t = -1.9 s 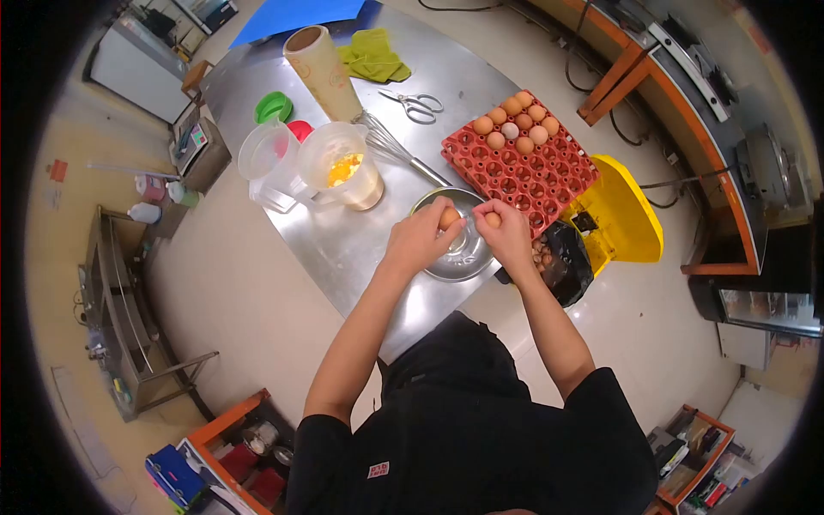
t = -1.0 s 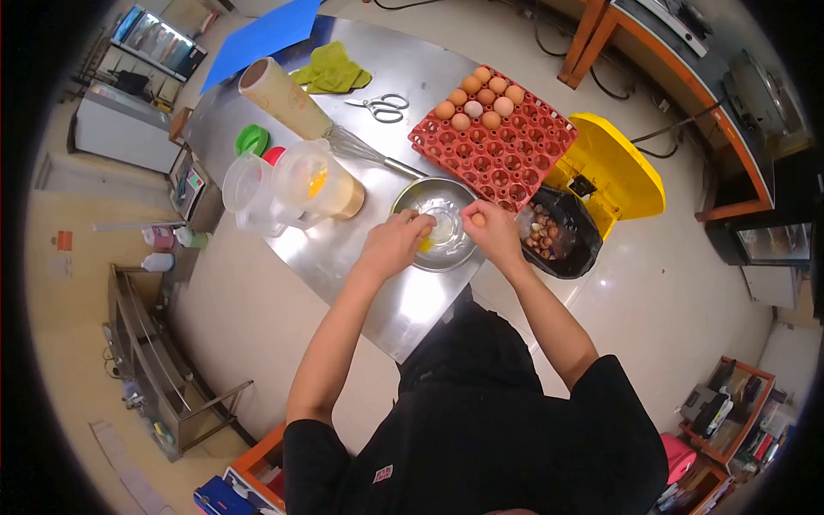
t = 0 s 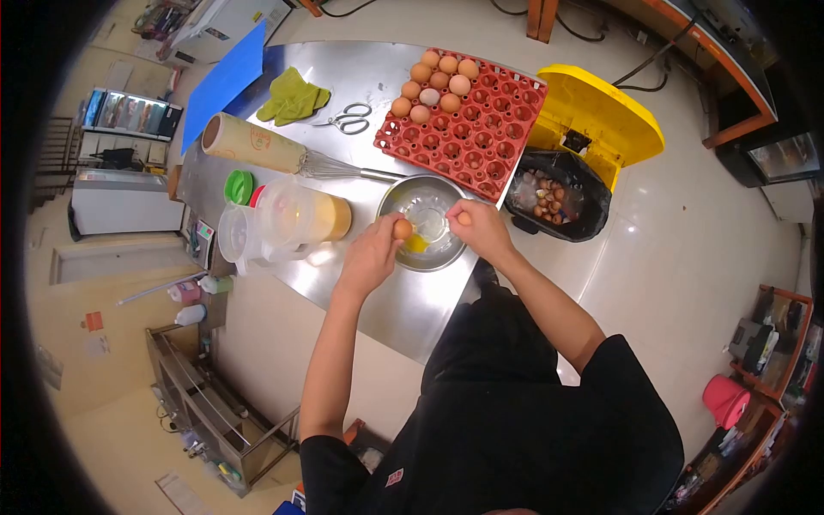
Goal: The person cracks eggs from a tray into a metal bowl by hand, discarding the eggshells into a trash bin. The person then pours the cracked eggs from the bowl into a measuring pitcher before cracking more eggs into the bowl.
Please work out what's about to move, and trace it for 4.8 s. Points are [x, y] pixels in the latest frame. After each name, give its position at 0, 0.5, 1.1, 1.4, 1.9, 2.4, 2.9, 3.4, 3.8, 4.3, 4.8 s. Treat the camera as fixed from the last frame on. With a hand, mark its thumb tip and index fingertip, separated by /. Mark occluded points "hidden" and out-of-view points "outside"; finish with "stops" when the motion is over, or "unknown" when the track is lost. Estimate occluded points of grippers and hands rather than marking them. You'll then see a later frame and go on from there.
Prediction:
brown egg: [402, 228] [400, 229] [400, 227] [399, 232] [404, 231] [410, 222] [421, 212] [565, 175] [601, 208] [465, 171] [388, 230]
cracked brown egg: [463, 219] [463, 218] [463, 218] [462, 219] [448, 210] [433, 207] [450, 193] hidden hidden hidden hidden
left hand: [400, 241]/[399, 219] [397, 240]/[397, 218] [397, 240]/[397, 217] [396, 244]/[395, 219] [410, 247]/[397, 223] [419, 236]/[400, 217] [431, 225]/[411, 205] [564, 204]/[557, 159] [424, 116]/[421, 100] [472, 190]/[456, 152] [395, 233]/[382, 219]
right hand: [451, 221]/[453, 217] [451, 220]/[451, 214] [452, 221]/[452, 216] [451, 222]/[452, 217] [429, 213]/[428, 211] [415, 210]/[416, 204] [434, 199]/[438, 194] [619, 178]/[615, 184] [615, 196]/[603, 189] [477, 150]/[468, 154] [418, 114]/[404, 113]

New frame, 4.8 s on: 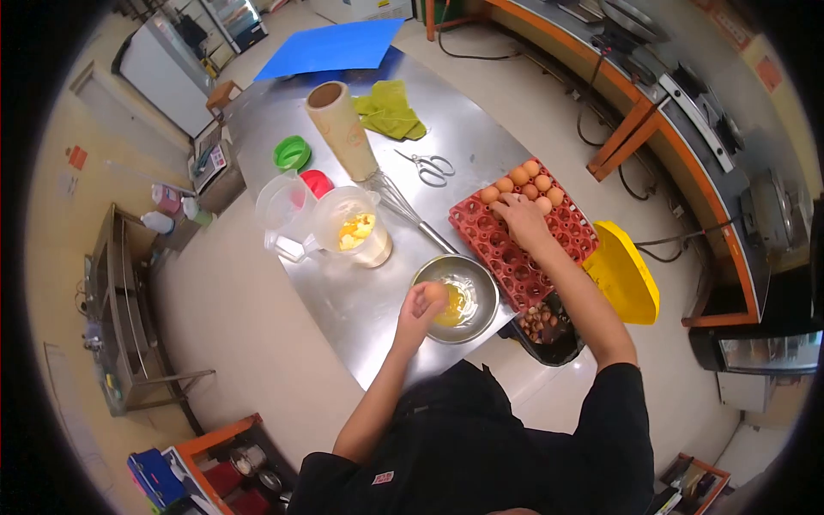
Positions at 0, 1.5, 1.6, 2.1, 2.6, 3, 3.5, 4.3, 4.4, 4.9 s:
brown egg: [434, 295] [443, 303] [439, 303] [427, 308] [415, 313] [425, 311] [432, 311] [426, 306] [426, 303] [436, 297]
brown egg: [505, 201] [462, 294] [466, 292] [469, 293] [471, 277] [464, 283] hidden hidden hidden hidden
pale whitish egg: [516, 200] [516, 200] [516, 200] [516, 200] [516, 200] [516, 200] [516, 200] [518, 204] [518, 206] [465, 287]
left hand: [441, 302]/[432, 283] [446, 301]/[442, 296] [442, 298]/[439, 294] [423, 304]/[428, 304] [411, 310]/[416, 307] [421, 309]/[426, 307] [425, 306]/[433, 307] [420, 300]/[428, 301] [419, 297]/[426, 297] [437, 291]/[438, 290]
right hand: [508, 215]/[498, 207] [463, 292]/[454, 295] [466, 290]/[457, 292] [458, 304]/[460, 292] [461, 302]/[456, 274] [457, 292]/[455, 279] [542, 274]/[548, 247] [509, 206]/[511, 191] [509, 206]/[508, 198] [464, 280]/[454, 284]

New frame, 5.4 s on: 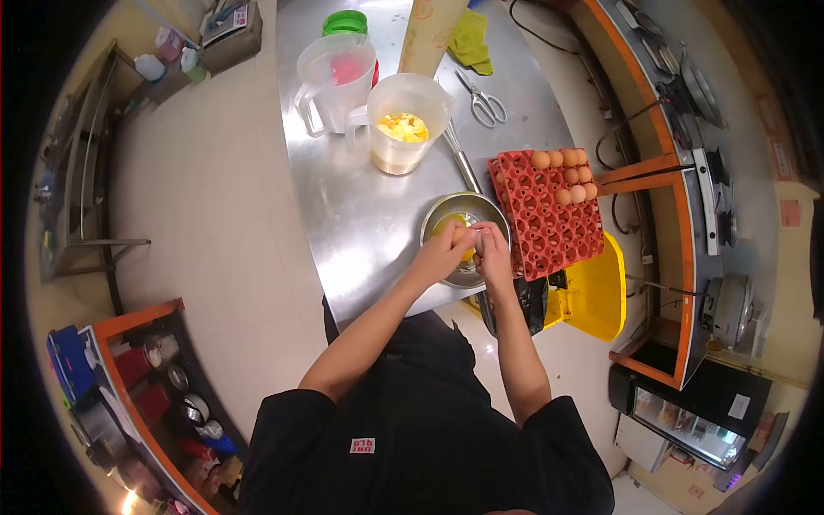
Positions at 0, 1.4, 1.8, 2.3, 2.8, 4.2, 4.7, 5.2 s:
brown egg: [462, 236] [435, 227] [437, 225] [437, 228] [437, 234] [501, 257] [572, 297] [576, 303]
pale whitish egg: [480, 241] [494, 240] [490, 242] [489, 242] [493, 243] [567, 287] [584, 307] [581, 311]
left hand: [470, 234]/[462, 233] [438, 222]/[434, 222] [438, 220]/[437, 220] [438, 223]/[436, 222] [438, 228]/[436, 227] [511, 259]/[513, 257] [585, 309]/[577, 294] [587, 312]/[577, 306]
right hand: [485, 230]/[473, 231] [485, 242]/[483, 236] [483, 240]/[481, 236] [486, 236]/[485, 227] [486, 237]/[487, 233] [564, 289]/[568, 272] [592, 310]/[593, 299] [587, 313]/[589, 307]

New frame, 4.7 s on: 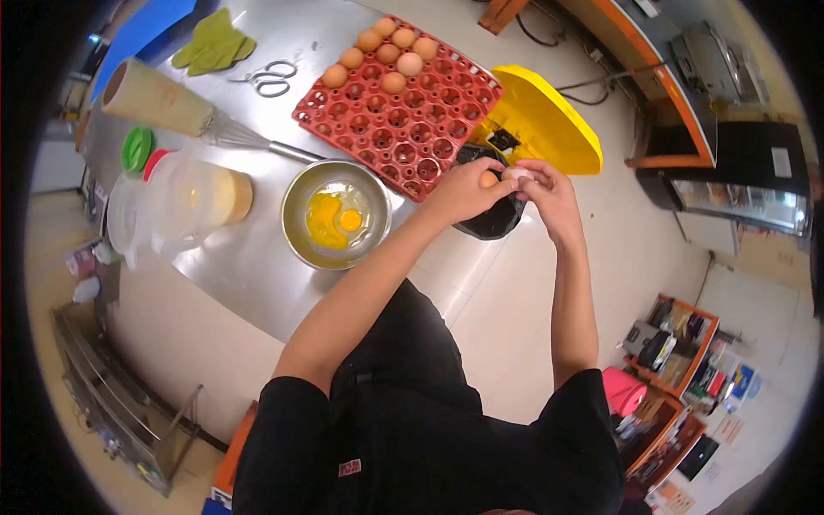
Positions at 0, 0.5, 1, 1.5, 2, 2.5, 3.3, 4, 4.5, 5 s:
brown egg: [488, 180] [506, 178] [510, 176] [510, 177] [514, 178] [328, 198] [283, 235] [281, 240] [282, 245] [307, 250]
pale whitish egg: [518, 178] [527, 177] [529, 177] [531, 180] [533, 182] [361, 182] [312, 214] [303, 222] [428, 197] hidden
left hand: [513, 185]/[496, 169] [527, 180]/[514, 178] [532, 182]/[519, 183] [530, 184]/[520, 184] [532, 186]/[522, 182] [354, 194]/[352, 185] [304, 227]/[306, 218] [301, 240]/[293, 210] [278, 243]/[281, 227] [298, 251]/[301, 232]
right hand: [522, 180]/[517, 164] [528, 179]/[529, 169] [534, 182]/[532, 171] [537, 184]/[535, 175] [539, 185]/[538, 176] [368, 186]/[362, 170] [320, 219]/[312, 206] [326, 232]/[291, 214] [429, 213]/[424, 186] [375, 107]/[371, 87]

